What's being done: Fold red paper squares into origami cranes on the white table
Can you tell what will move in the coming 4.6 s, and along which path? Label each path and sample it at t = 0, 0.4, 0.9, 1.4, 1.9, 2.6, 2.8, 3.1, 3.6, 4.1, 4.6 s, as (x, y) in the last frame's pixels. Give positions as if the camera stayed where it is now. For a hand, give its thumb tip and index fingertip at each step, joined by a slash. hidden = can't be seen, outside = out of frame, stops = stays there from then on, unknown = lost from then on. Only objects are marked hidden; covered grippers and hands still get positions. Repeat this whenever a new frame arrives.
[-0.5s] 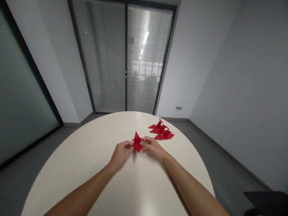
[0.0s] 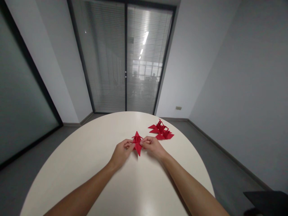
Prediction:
red origami paper (crane / creased square): (138, 143) (137, 144) (137, 145) (138, 144) (140, 145) (145, 143) (155, 138) (166, 139) (175, 137) (168, 141) (168, 140)
left hand: (136, 144)/(136, 143) (135, 145)/(135, 142) (135, 144)/(135, 144) (136, 146)/(136, 144) (136, 150)/(136, 146) (134, 146)/(135, 145) (132, 145)/(133, 144) stops
right hand: (140, 143)/(141, 144) (139, 146)/(139, 142) (139, 144)/(139, 144) (139, 142)/(139, 138) (141, 141)/(138, 144) (149, 139)/(149, 141) (159, 134)/(160, 135) (170, 136)/(172, 138) (179, 133)/(181, 135) (172, 137)/(173, 139) (170, 137)/(173, 139)

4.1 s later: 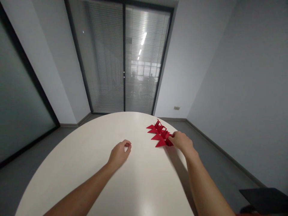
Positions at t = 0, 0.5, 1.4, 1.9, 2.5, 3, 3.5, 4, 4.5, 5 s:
red origami paper (crane / creased square): (167, 141) (167, 141) (167, 142) (167, 142) (167, 142) (167, 142) (167, 143) (138, 152) (132, 149) (135, 146)
left hand: (130, 146)/(131, 146) (130, 146)/(131, 146) (130, 146)/(131, 144) (129, 150)/(128, 140) (129, 151)/(128, 140) (129, 151)/(128, 141) (130, 152)/(128, 142) (134, 145)/(136, 140) (130, 140)/(130, 142) (130, 140)/(129, 141)
right hand: (171, 137)/(172, 139) (169, 137)/(171, 139) (161, 129)/(167, 127) (133, 153)/(134, 141) unknown

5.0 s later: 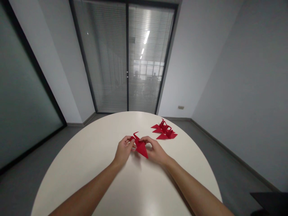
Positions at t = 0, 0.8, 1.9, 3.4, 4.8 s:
red origami paper (crane / creased square): (140, 146) (141, 144) (142, 142) (138, 140) (138, 138)
left hand: (136, 139)/(134, 140) (139, 141)/(137, 142) (141, 146)/(140, 139) (142, 145)/(137, 141) (140, 143)/(138, 142)
right hand: (142, 148)/(139, 142) (144, 144)/(141, 140) (144, 141)/(143, 140) (141, 140)/(140, 140) (141, 142)/(142, 137)

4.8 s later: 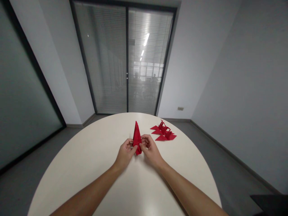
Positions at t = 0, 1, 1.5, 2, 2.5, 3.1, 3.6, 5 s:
red origami paper (crane / creased square): (137, 139) (132, 136) (130, 135) (132, 136) (131, 136) (137, 138) (137, 141) (138, 144)
left hand: (139, 145)/(136, 143) (131, 139)/(130, 140) (130, 137)/(128, 139) (131, 139)/(129, 140) (130, 137)/(128, 139) (136, 143)/(137, 144) (138, 145)/(140, 147) (135, 142)/(134, 141)
right hand: (139, 144)/(141, 138) (137, 150)/(136, 148) (138, 154)/(137, 152) (137, 152)/(138, 149) (136, 152)/(137, 151) (140, 144)/(140, 140) (145, 139)/(142, 139) (141, 144)/(136, 142)

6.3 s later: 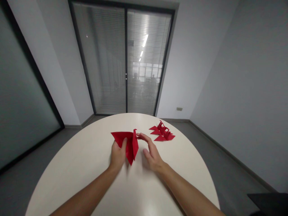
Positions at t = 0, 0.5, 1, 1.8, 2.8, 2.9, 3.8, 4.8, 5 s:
left hand: (127, 138)/(127, 138) (132, 142)/(131, 142) (133, 143)/(133, 147) (134, 142)/(133, 142) (129, 139)/(129, 137) (129, 139)/(129, 137) (124, 138)/(123, 137) (123, 143)/(123, 139) (119, 144)/(117, 139)
right hand: (141, 149)/(140, 134) (138, 147)/(137, 137) (141, 143)/(139, 144) (144, 140)/(143, 141) (140, 147)/(140, 141) (140, 147)/(139, 145) (145, 143)/(144, 143) (145, 148)/(140, 150) (141, 155)/(134, 154)

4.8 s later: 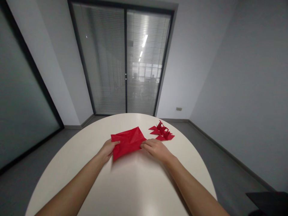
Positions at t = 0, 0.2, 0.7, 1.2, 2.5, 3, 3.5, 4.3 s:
red origami paper (crane / creased square): (128, 142) (124, 147) (124, 150) (127, 147) (130, 147) (126, 147) (119, 147) (119, 147)
left hand: (122, 142)/(122, 139) (118, 143)/(117, 139) (115, 141)/(113, 132) (131, 154)/(129, 143) (135, 147)/(131, 140) (135, 143)/(131, 136) (135, 145)/(130, 136) (131, 140)/(130, 136)
right hand: (144, 147)/(139, 149) (140, 154)/(133, 153) (140, 156)/(132, 156) (138, 154)/(134, 151) unknown

